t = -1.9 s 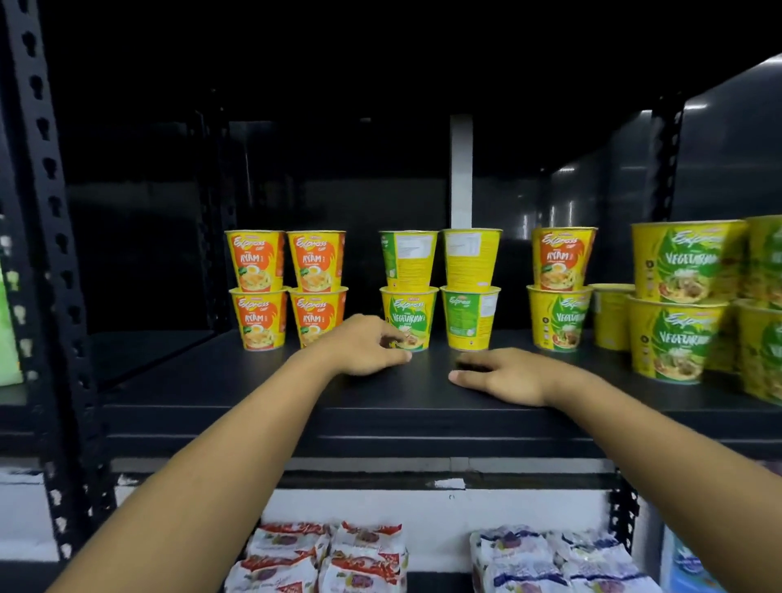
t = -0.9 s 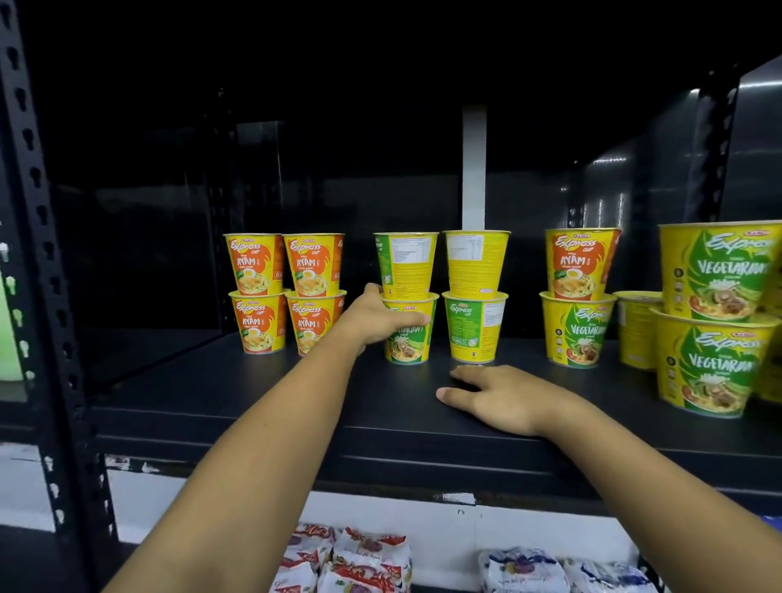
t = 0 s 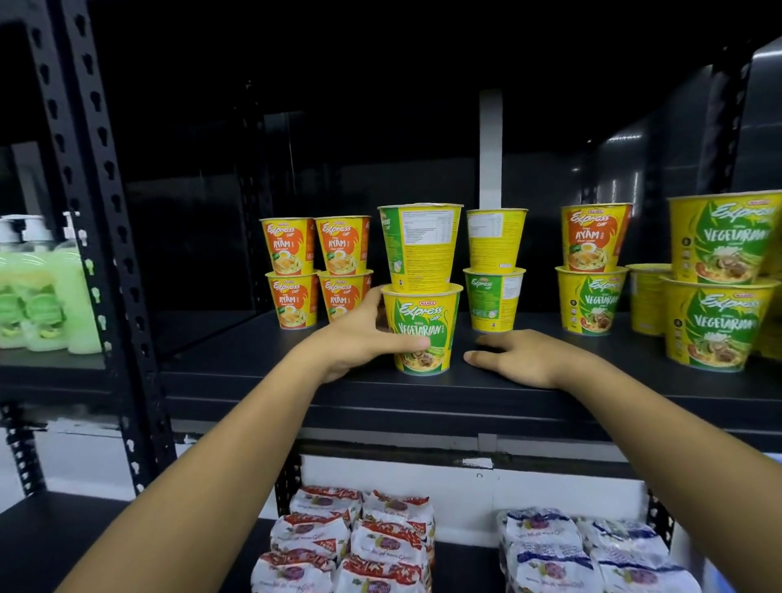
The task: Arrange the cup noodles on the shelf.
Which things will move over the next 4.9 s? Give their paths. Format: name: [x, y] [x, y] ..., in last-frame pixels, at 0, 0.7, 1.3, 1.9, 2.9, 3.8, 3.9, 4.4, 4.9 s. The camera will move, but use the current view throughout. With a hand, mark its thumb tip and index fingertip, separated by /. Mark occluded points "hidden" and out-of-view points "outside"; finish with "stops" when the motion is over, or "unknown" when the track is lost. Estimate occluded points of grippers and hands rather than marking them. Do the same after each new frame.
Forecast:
left hand: [432, 347]/[406, 291] [422, 351]/[419, 304] [420, 351]/[418, 306] [423, 349]/[418, 307] [420, 349]/[416, 308] [417, 351]/[419, 309] [415, 351]/[419, 311] [414, 353]/[418, 310] [409, 362]/[413, 316]
right hand: [465, 350]/[474, 338] [468, 282]/[469, 278] [412, 250]/[426, 236] [416, 263]/[429, 251] [402, 256]/[427, 233] [427, 256]/[425, 242] [428, 258]/[425, 245] [420, 264]/[426, 250] [410, 345]/[420, 304]

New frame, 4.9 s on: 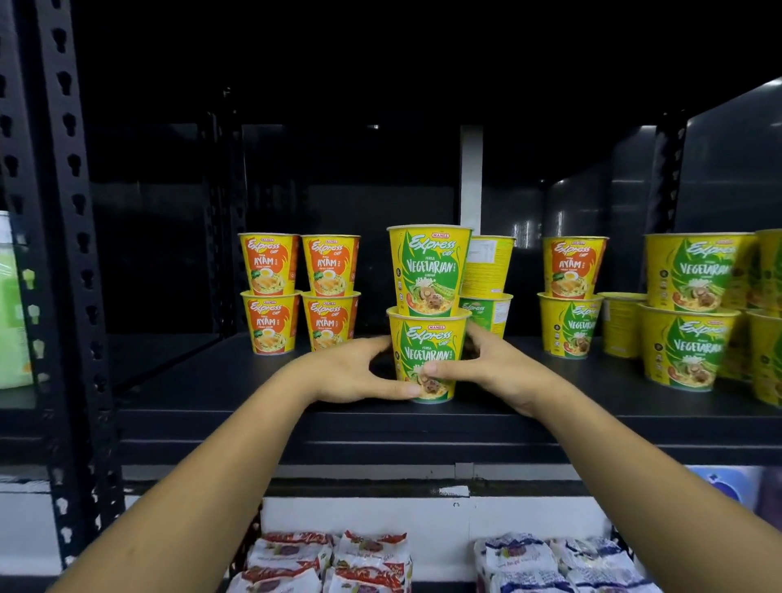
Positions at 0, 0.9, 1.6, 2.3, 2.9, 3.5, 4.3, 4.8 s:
green and yellow vegetarian noodle cup: [428, 353] [424, 331] [421, 325] stops
left hand: [422, 390]/[414, 341] [411, 385]/[399, 367] [407, 382]/[398, 367] [407, 381]/[400, 366] [402, 379]/[396, 369] [408, 376]/[400, 373] [476, 372]/[454, 362] [472, 372]/[452, 362]
right hand: [424, 372]/[426, 328] [410, 347]/[424, 325] [413, 336]/[435, 340] [416, 336]/[437, 338] [415, 361]/[435, 353] [484, 384]/[484, 370] [491, 373]/[496, 358] [472, 339]/[490, 326]

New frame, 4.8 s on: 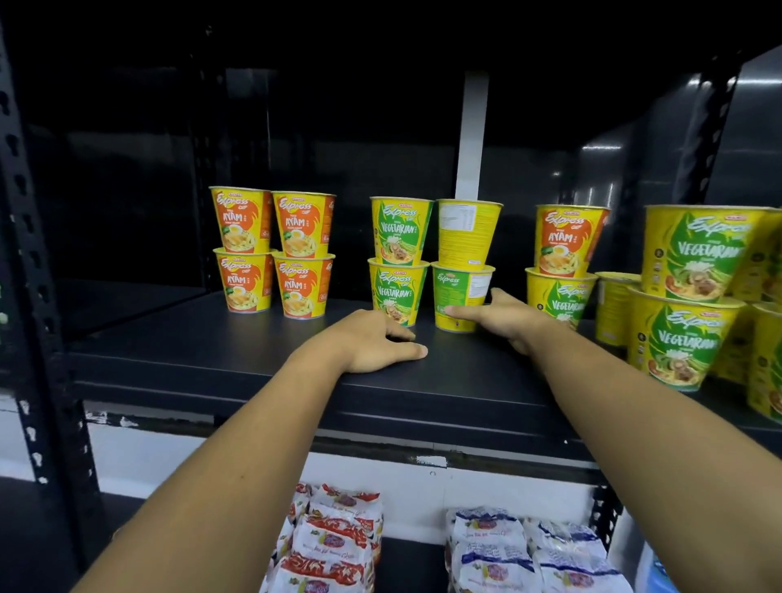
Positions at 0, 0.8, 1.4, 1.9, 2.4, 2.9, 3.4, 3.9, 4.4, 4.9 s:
green and yellow vegetarian noodle cup: [461, 297] [471, 311] [453, 326] [450, 327] [449, 327] [458, 326] [454, 326] stops
left hand: [428, 346]/[416, 334] [419, 341]/[415, 339] [405, 334]/[408, 331] [410, 306]/[414, 305] [421, 300]/[437, 300] [435, 334]/[447, 326] [445, 340]/[440, 336] [439, 339]/[420, 354] [439, 339]/[431, 350] [451, 218]/[428, 206]
right hand: [438, 312]/[470, 299] [452, 327]/[485, 300] [442, 346]/[460, 306] [449, 355]/[461, 309] [450, 351]/[465, 311] [450, 343]/[476, 301] [455, 345]/[482, 298] [444, 352]/[462, 315] [442, 354]/[458, 323] [442, 354]/[455, 325]

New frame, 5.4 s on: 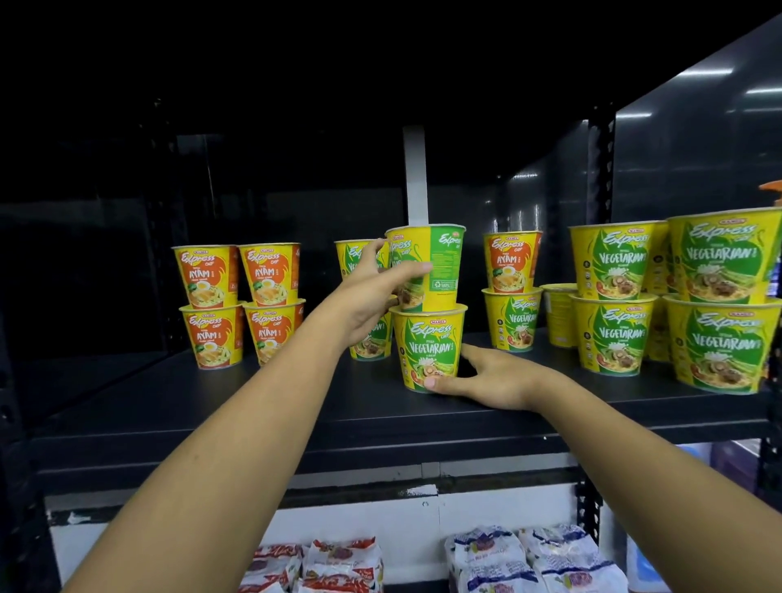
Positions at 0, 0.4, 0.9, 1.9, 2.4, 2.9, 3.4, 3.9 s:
green and yellow vegetarian noodle cup: [429, 348] [430, 348] [430, 348] [430, 348] [429, 348] [430, 348] [435, 329] [431, 325]
left hand: [434, 277]/[395, 243] [441, 283]/[409, 247] [447, 279]/[414, 243] [443, 281]/[419, 253] [401, 380]/[387, 337] [403, 387]/[390, 366] stops
right hand: [424, 376]/[430, 350] [424, 377]/[431, 352] [425, 376]/[429, 351] [426, 373]/[429, 351] [431, 373]/[443, 344] [424, 367]/[446, 317] [420, 339]/[446, 312] [427, 351]/[447, 316]

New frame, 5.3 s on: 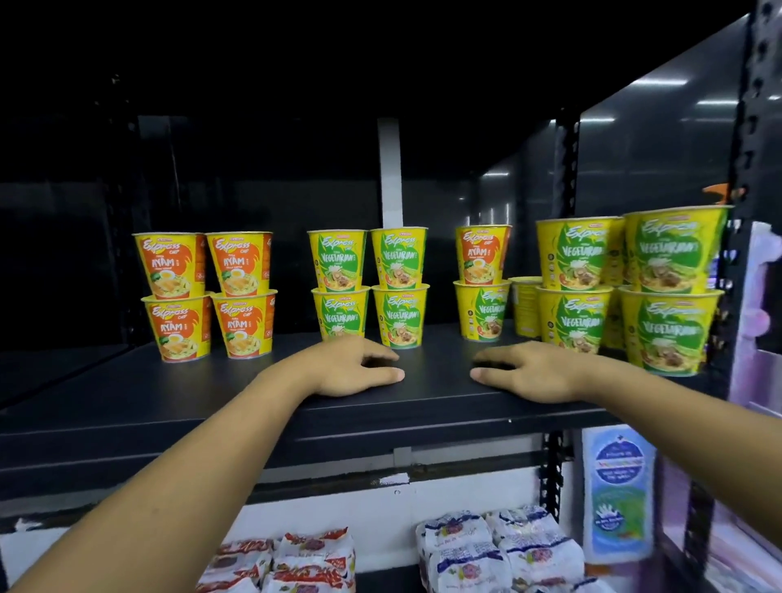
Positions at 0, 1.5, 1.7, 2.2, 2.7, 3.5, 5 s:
green and yellow vegetarian noodle cup: [483, 311] [486, 314] [483, 317] [435, 338] [373, 345] stops
orange and yellow chicken noodle cup: [483, 254] [483, 253] [481, 255] [432, 258] [369, 261] stops
left hand: [403, 371]/[399, 356] [513, 294]/[483, 287] [511, 299]/[485, 292] [460, 318]/[443, 299] [386, 341]/[362, 297] [374, 368]/[363, 319] [379, 377]/[372, 344]
right hand: [473, 370]/[471, 358] [496, 367]/[490, 352] [497, 368]/[493, 354] [492, 369]/[491, 357] [402, 361]/[385, 341] [398, 365]/[385, 345] [349, 273]/[370, 255]

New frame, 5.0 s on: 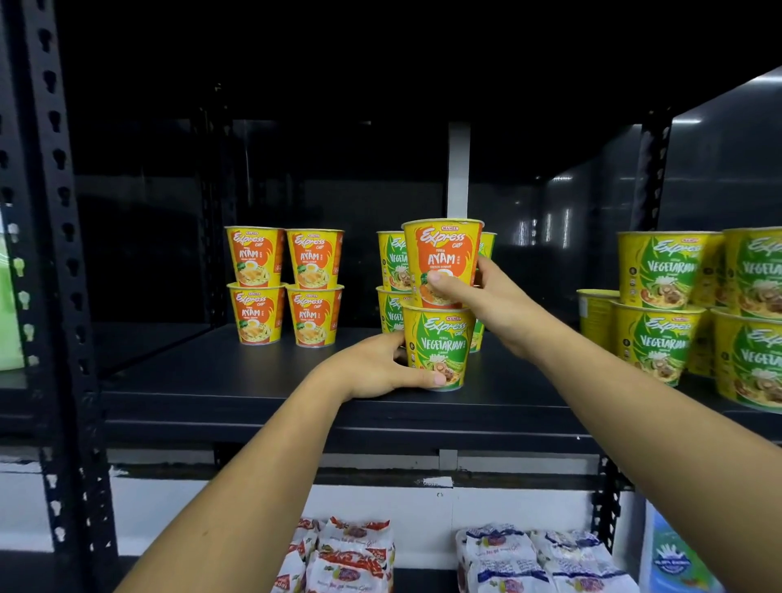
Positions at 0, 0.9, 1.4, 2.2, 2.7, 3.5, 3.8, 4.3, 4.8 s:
green and yellow vegetarian noodle cup: [439, 346] [438, 347] [438, 347] [437, 346] [438, 345] [457, 345] [500, 341] [550, 330] [550, 324]
orange and yellow chicken noodle cup: [442, 263] [441, 265] [442, 266] [442, 265] [440, 265] [459, 264] [504, 267] [551, 266] [550, 265]
left hand: [444, 378]/[437, 345] [442, 377]/[437, 342] [443, 376]/[435, 342] [442, 369]/[433, 331] [445, 359]/[431, 319] [468, 355]/[446, 308] [515, 354]/[486, 308] [567, 341]/[533, 312] [565, 334]/[535, 311]
right hand: [427, 275]/[442, 258] [431, 281]/[438, 265] [429, 282]/[444, 262] [461, 306]/[463, 288] [504, 375]/[501, 358] [512, 374]/[517, 369] [568, 377]/[564, 366] [574, 383]/[565, 374] [575, 383]/[558, 367]

